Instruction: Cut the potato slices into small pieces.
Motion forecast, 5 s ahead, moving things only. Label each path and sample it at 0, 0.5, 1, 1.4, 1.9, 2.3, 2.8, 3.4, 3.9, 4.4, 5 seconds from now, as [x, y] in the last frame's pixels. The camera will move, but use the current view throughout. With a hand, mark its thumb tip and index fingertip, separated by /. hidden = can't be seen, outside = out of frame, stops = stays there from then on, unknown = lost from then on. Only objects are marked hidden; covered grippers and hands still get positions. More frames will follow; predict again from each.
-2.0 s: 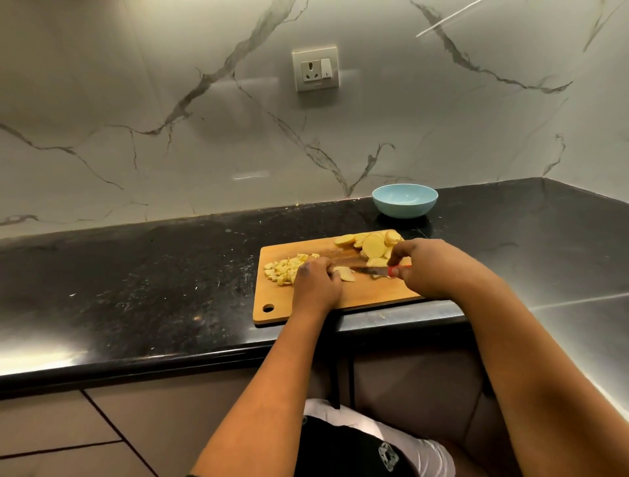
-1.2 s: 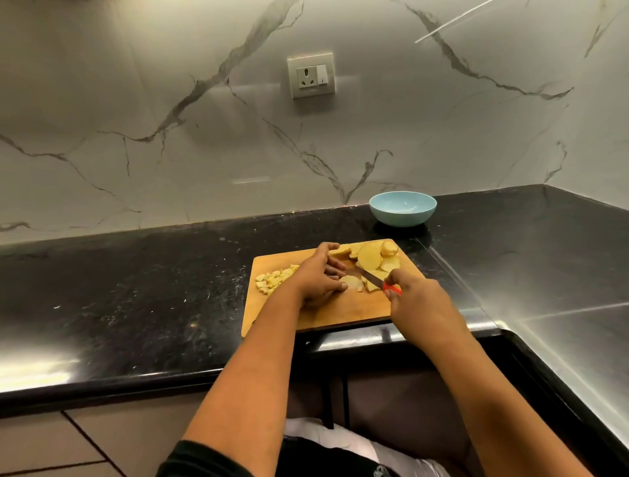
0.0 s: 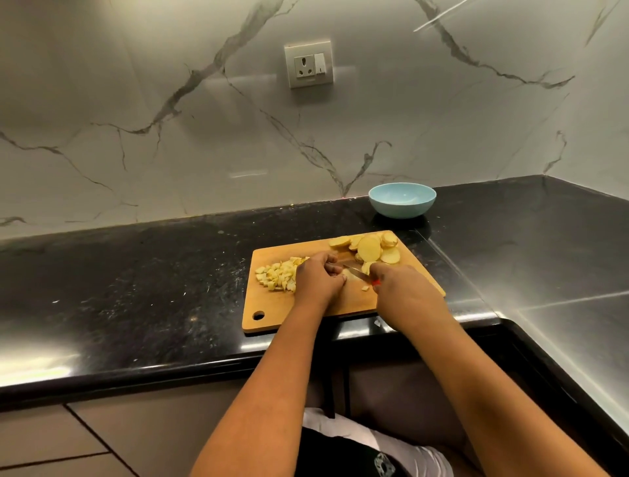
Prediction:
small knife with red handle: [367, 278] [363, 279] [368, 276] [387, 287] [383, 247] [367, 241] [368, 238] [371, 237] [372, 237] [375, 237] [374, 267]
small pale potato slice: [347, 272] [345, 274] [346, 276] [348, 276] [343, 275] [339, 274] [318, 281] [318, 281] [318, 281] hidden hidden
oval potato slice: [340, 242] [340, 242] [340, 242] [340, 242] [340, 242] [340, 242] [340, 242] [340, 242] [345, 240] [345, 252] [346, 269]
left hand: [343, 275]/[336, 258] [336, 276]/[328, 258] [333, 275]/[324, 256] [332, 272]/[332, 261] [368, 275]/[357, 269] [338, 268]/[331, 257] [314, 247]/[313, 245] [315, 252]/[320, 245] [345, 246]/[350, 235] [349, 271]/[352, 264] [344, 273]/[342, 266]
right hand: [384, 289]/[368, 274] [381, 287]/[368, 278] [387, 285]/[372, 273] [397, 287]/[389, 280] [392, 259]/[388, 249] [375, 256]/[372, 242] [375, 252]/[372, 238] [378, 250]/[376, 240] [379, 249]/[376, 239] [383, 248]/[379, 239] [387, 271]/[375, 259]

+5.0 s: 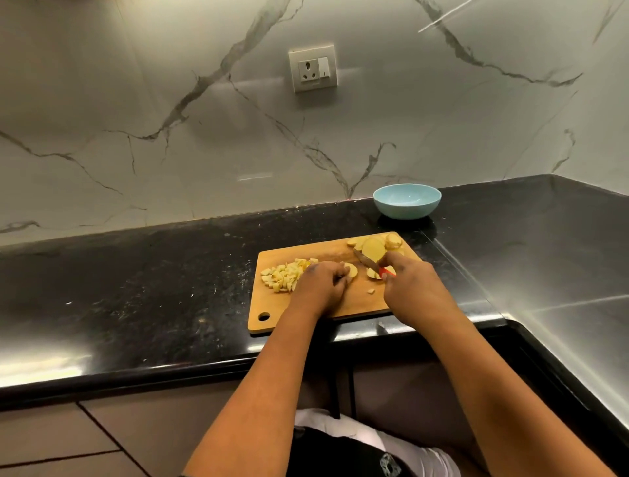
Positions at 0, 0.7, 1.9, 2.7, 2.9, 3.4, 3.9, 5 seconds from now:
small knife with red handle: [377, 269] [356, 271] [376, 293] [358, 283] [375, 287] [352, 281] [365, 296] [383, 247]
left hand: [348, 275]/[346, 268] [347, 273]/[346, 272] [345, 276]/[344, 271] [331, 273]/[340, 273] [331, 272]/[340, 270] [328, 276]/[328, 252] [333, 278]/[329, 259] [362, 264]/[352, 260]
right hand: [390, 273]/[379, 261] [372, 283]/[363, 271] [390, 302]/[379, 283] [375, 298]/[360, 283] [391, 299]/[376, 283] [364, 287]/[354, 280] [381, 313]/[365, 289] [388, 262]/[386, 250]

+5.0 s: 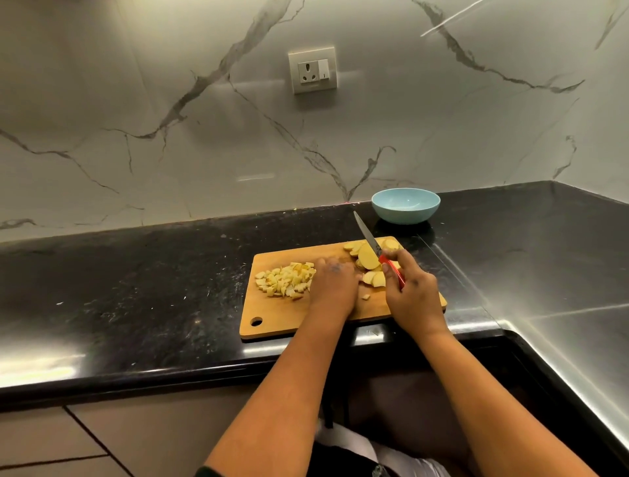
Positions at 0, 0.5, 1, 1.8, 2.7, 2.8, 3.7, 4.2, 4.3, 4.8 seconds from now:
small knife with red handle: [379, 252] [373, 258] [363, 285] [357, 286] [341, 283] [346, 286] [349, 295] [342, 293] [340, 293] [366, 312]
left hand: [359, 268]/[348, 265] [339, 283]/[347, 264] [331, 288]/[337, 275] [339, 283]/[338, 277] [336, 280]/[336, 282] [336, 280]/[337, 282] [327, 286]/[334, 287] [315, 283]/[325, 271] [316, 284]/[326, 281] [326, 286]/[329, 288]
right hand: [384, 267]/[382, 256] [380, 271]/[375, 259] [379, 300]/[369, 289] [372, 292]/[361, 283] [356, 304]/[348, 298] [362, 302]/[351, 291] [371, 313]/[357, 296] [356, 305]/[347, 302] [351, 304]/[343, 301] [381, 319]/[372, 314]

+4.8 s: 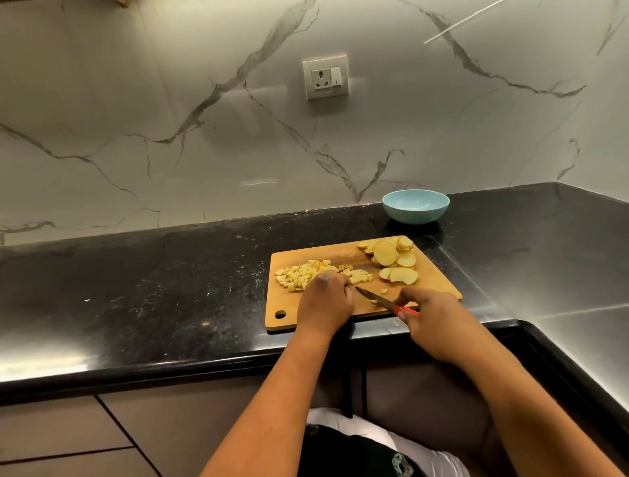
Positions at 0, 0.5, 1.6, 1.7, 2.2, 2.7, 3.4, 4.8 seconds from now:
small knife with red handle: [387, 304] [370, 283] [388, 267] [385, 261] [391, 244] [391, 246] [410, 237] [395, 253]
oval potato slice: [358, 275] [353, 277] [361, 278] [365, 278] [344, 276] [325, 274] hidden hidden
large round potato slice: [385, 253] [385, 253] [385, 253] [385, 253] [385, 253] [385, 253] [385, 253] [355, 275]
left hand: [346, 281]/[348, 283] [352, 279]/[344, 273] [373, 286]/[355, 251] [378, 283]/[361, 248] [363, 260]/[359, 257] [318, 242]/[313, 244] [359, 253]/[355, 237] [355, 279]/[349, 267]
right hand: [401, 310]/[393, 306] [377, 290]/[372, 282] [396, 270]/[395, 271] [391, 264]/[390, 264] [396, 255]/[394, 250] [397, 256]/[393, 251] [418, 248]/[411, 244] [400, 262]/[401, 254]

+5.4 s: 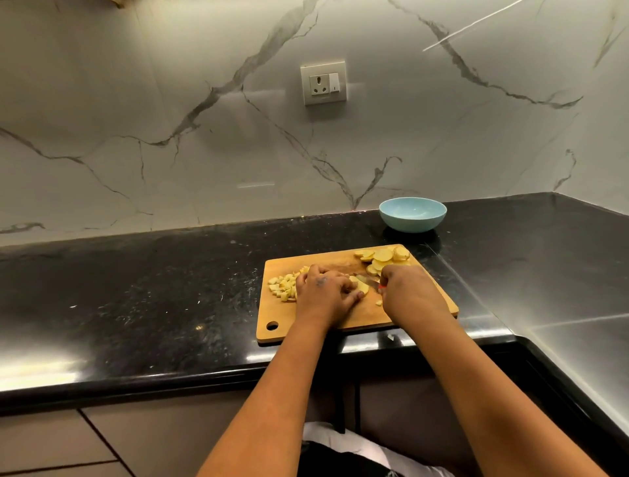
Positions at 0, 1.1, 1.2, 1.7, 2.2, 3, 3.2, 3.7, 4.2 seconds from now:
small knife with red handle: [374, 283] [369, 286] [381, 292] [372, 291] [384, 297] [359, 289] [363, 294] [370, 303] [374, 307]
left hand: [363, 288]/[354, 282] [345, 288]/[354, 283] [345, 288]/[354, 282] [341, 290]/[351, 285] [342, 289]/[352, 284] [340, 288]/[349, 287] [343, 288]/[348, 291] [353, 299]/[349, 296] [357, 293]/[353, 290]
right hand: [391, 287]/[382, 281] [382, 296]/[373, 281] [399, 299]/[391, 279] [386, 293]/[378, 291] [401, 301]/[392, 282] [374, 294]/[362, 291] [383, 303]/[370, 297] [389, 317]/[378, 310] [390, 319]/[379, 316]

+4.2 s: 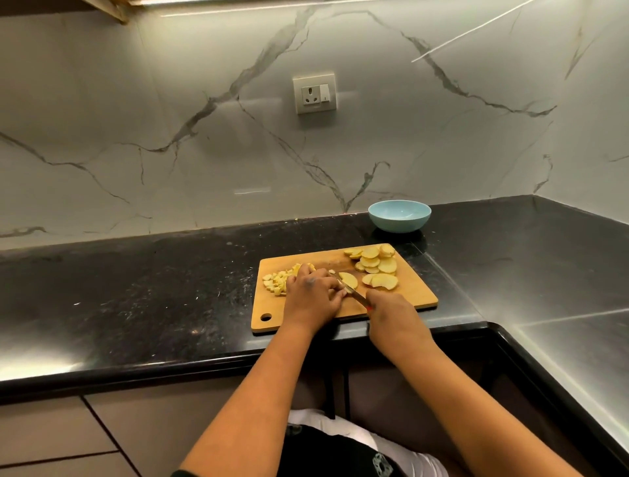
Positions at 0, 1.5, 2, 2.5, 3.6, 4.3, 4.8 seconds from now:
small knife with red handle: [360, 298] [376, 261] [374, 288] [366, 293] [374, 294] [341, 280] [361, 282]
left hand: [345, 287]/[342, 284] [348, 286]/[361, 279] [343, 283]/[329, 270] [338, 284]/[330, 270] [346, 277]/[344, 280] [340, 291]/[340, 287] [332, 289]/[335, 282]
right hand: [374, 308]/[365, 306] [378, 270]/[379, 266] [380, 293]/[382, 292] [370, 300]/[370, 302] [391, 301]/[381, 292] [350, 290]/[347, 285] [368, 287]/[366, 285]

